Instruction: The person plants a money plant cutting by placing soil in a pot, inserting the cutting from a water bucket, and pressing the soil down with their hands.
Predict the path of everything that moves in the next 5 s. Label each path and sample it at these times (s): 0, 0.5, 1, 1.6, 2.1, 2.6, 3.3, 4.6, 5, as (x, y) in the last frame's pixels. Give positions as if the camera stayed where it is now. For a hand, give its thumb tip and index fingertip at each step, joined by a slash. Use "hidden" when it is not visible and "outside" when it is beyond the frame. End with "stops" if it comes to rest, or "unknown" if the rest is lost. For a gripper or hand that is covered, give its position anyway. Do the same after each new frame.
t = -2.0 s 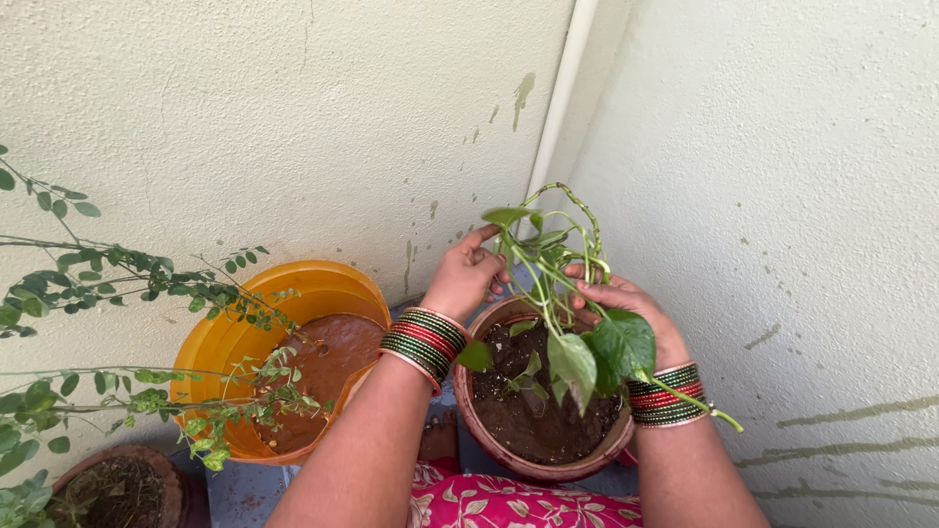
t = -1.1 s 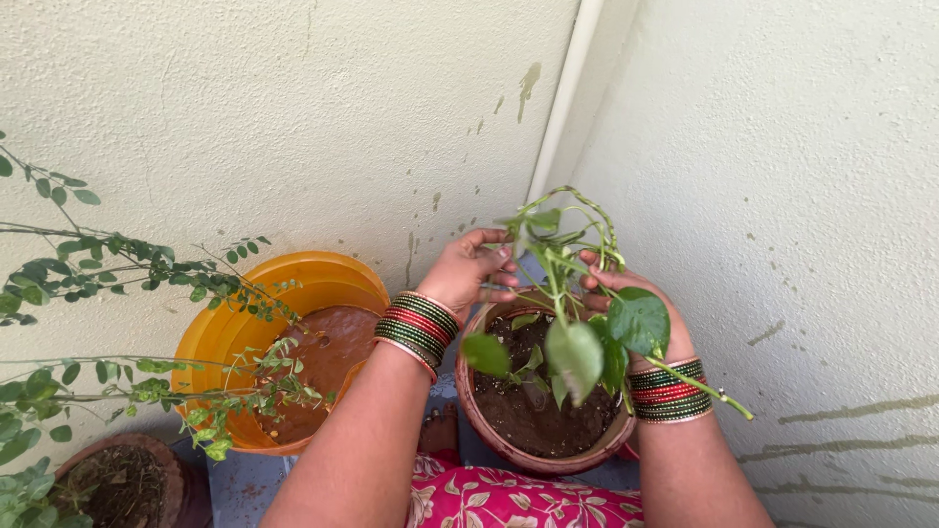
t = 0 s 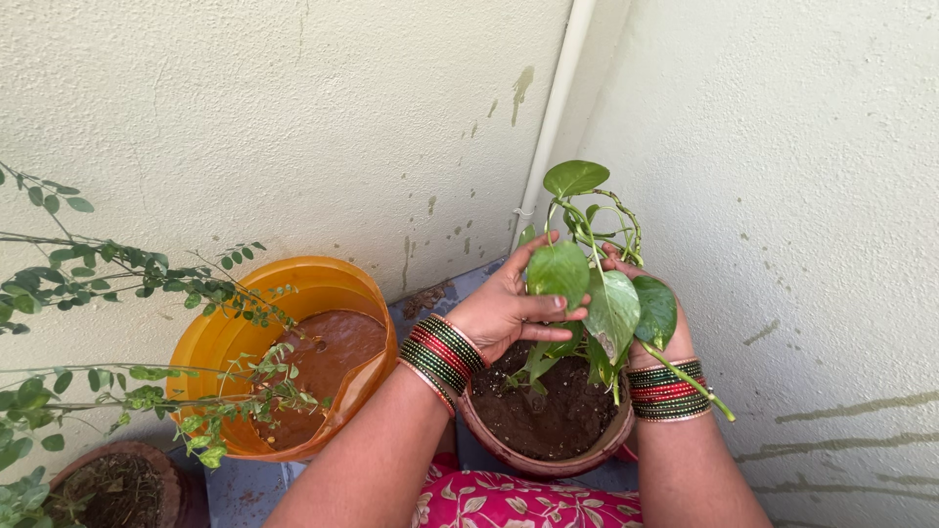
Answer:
money plant cuttings: (591, 271) (593, 270) (595, 267) (612, 267) (613, 262) (613, 250) (549, 239) (540, 297) (522, 272)
left hand: (562, 307)/(553, 237) (556, 330)/(556, 233) (582, 338)/(548, 234) (555, 301)/(568, 249) (529, 263)/(542, 253) (518, 255)/(529, 245) (517, 261)/(521, 253) (541, 273)/(548, 293) (516, 266)/(519, 265)
right hand: (621, 267)/(611, 261) (620, 264)/(607, 257) (622, 261)/(604, 244) (643, 257)/(633, 241) (645, 255)/(637, 258) (604, 261)/(609, 238) (551, 283)/(550, 259) (531, 317)/(513, 301) (577, 292)/(564, 276)

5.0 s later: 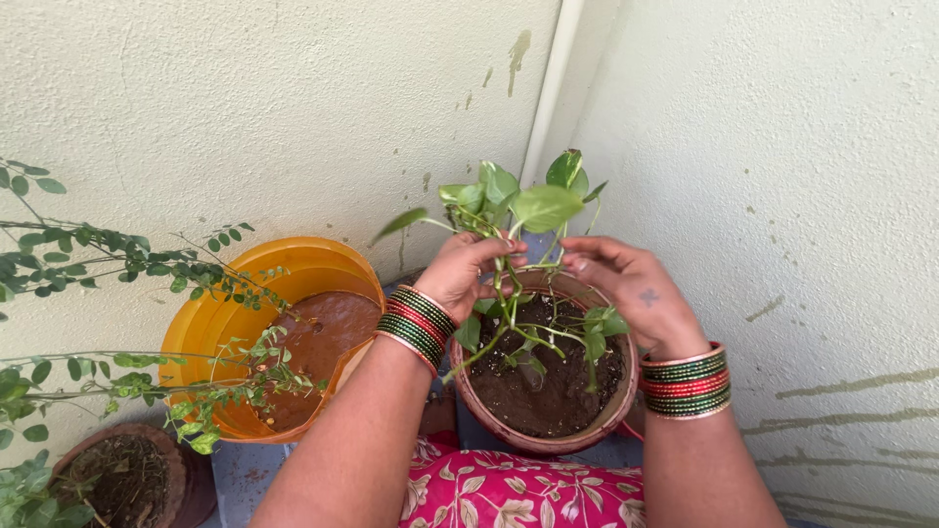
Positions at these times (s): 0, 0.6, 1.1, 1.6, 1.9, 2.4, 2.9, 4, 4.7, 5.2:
money plant cuttings: (516, 249) (502, 237) (518, 259) (510, 261) (513, 264) (518, 264) (523, 268) (524, 269) (536, 261) (572, 271)
left hand: (509, 242)/(514, 241) (517, 257)/(515, 242) (527, 277)/(515, 245) (512, 256)/(507, 236) (514, 262)/(518, 240) (519, 287)/(522, 243) (530, 298)/(534, 256) (490, 259)/(488, 227) (483, 238)/(514, 210) (530, 247)/(565, 211)
right hand: (574, 269)/(561, 252) (518, 297)/(514, 287) (529, 279)/(524, 274) (529, 286)/(523, 290) (514, 295)/(518, 300) (519, 292)/(526, 285) (541, 271)/(544, 277) (583, 264)/(583, 265) (605, 252)/(600, 248) (574, 269)/(569, 262)

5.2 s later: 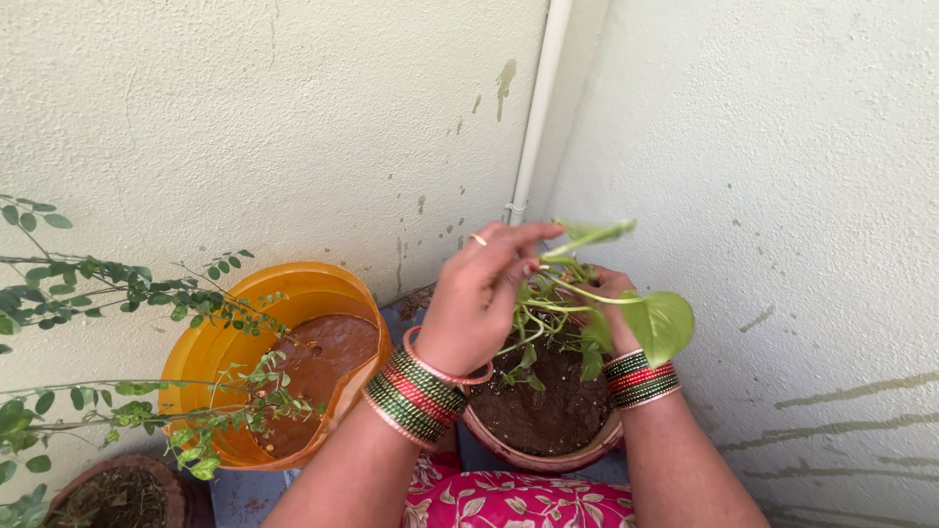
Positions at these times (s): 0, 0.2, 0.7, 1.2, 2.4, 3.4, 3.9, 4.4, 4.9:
money plant cuttings: (565, 286) (568, 277) (567, 274) (543, 279) (502, 269) (500, 289) (506, 276) (518, 273) (521, 278)
left hand: (520, 265)/(552, 230) (515, 255)/(537, 219) (531, 261)/(547, 232) (529, 300)/(530, 286) (483, 256)/(474, 254) (463, 251)/(455, 250) (448, 248)/(437, 224) (503, 262)/(511, 251) (531, 298)/(523, 280)
right hand: (569, 284)/(564, 277) (565, 278)/(558, 267) (536, 290)/(538, 283) (579, 256)/(576, 245) (530, 289)/(525, 281) (541, 293)/(532, 286) (551, 296)/(542, 276) (574, 271)/(563, 255) (578, 267)/(564, 256)

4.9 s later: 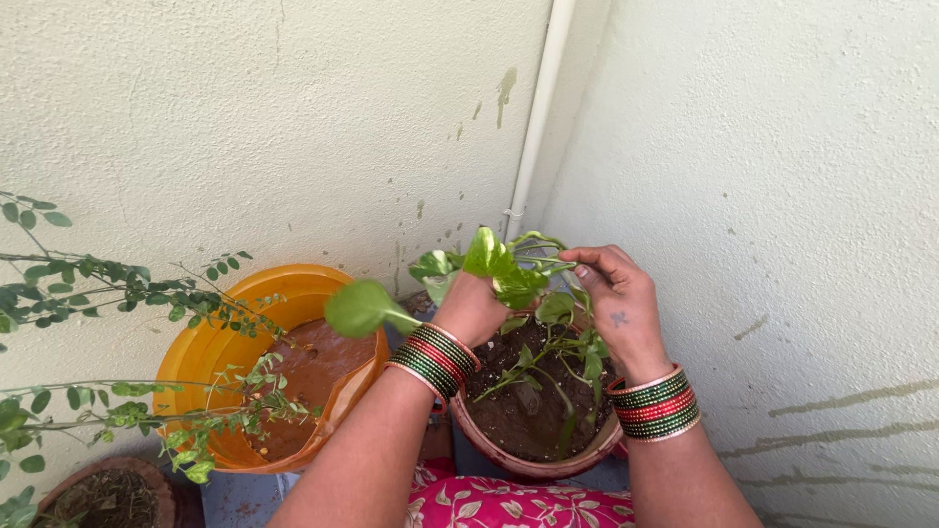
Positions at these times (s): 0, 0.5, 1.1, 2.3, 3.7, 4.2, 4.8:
money plant cuttings: (521, 282) (518, 282) (527, 292) (515, 275) (550, 266) (525, 273) (529, 287)
left hand: (530, 302)/(522, 283) (511, 277)/(515, 271) (543, 322)/(517, 251) (461, 264)/(464, 228) (450, 233)/(456, 205) (483, 256)/(502, 235) (489, 274)/(502, 264)
right hand: (577, 271)/(563, 260) (587, 273)/(573, 263) (570, 279)/(559, 267) (588, 264)/(587, 261) (695, 244)/(731, 194) (577, 271)/(563, 260) (588, 274)/(581, 278)

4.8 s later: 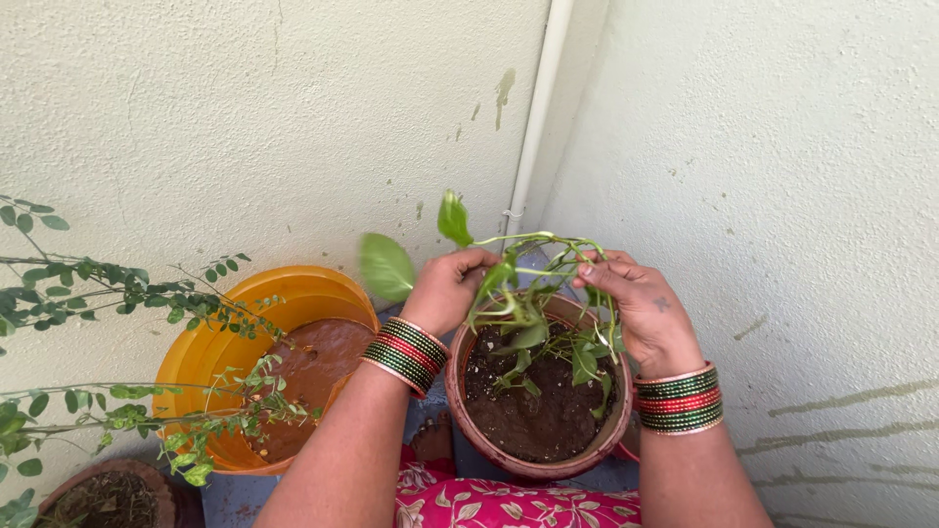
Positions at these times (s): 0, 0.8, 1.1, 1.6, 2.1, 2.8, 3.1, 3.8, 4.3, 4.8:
money plant cuttings: (525, 286) (514, 289) (501, 293) (493, 272) (468, 257) (447, 248) (449, 261) (532, 278) (533, 290) (533, 297)
left hand: (486, 273)/(498, 263) (489, 245)/(504, 271) (497, 272)/(497, 270) (497, 265)/(488, 237) (468, 237)/(453, 210) (449, 222)/(431, 195) (449, 227)/(439, 206) (527, 291)/(518, 281) (539, 338)/(525, 328) (538, 348)/(526, 335)
right hand: (584, 272)/(578, 277) (522, 298)/(526, 293) (496, 312)/(500, 301) (529, 303)/(515, 273) (565, 345)/(554, 333) (491, 380)/(474, 322) (523, 325)/(505, 318) (594, 291)/(586, 290) (558, 315)/(556, 317) (546, 333)/(543, 330)

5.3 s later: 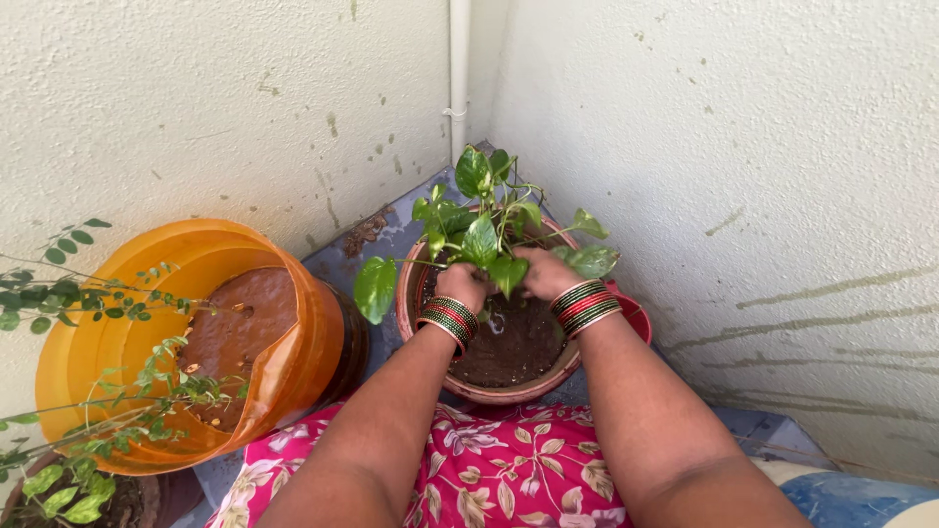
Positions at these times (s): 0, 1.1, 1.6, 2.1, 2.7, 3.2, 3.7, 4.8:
money plant cuttings: (491, 232) (488, 239) (489, 240) (499, 234) (502, 234) (499, 240) (496, 248) (496, 254)
left hand: (496, 288)/(483, 283) (470, 284)/(465, 273) (471, 288)/(470, 276) (468, 284)/(475, 280) (472, 290)/(482, 277) (463, 286)/(483, 269) (461, 289)/(476, 275) (459, 290)/(469, 265)
right hand: (513, 273)/(506, 258) (517, 313)/(518, 300) (525, 312)/(525, 298) (546, 297)/(542, 288) (544, 301)/(540, 294) (539, 302)/(535, 288) (525, 310)/(525, 297) (518, 335)/(526, 323)

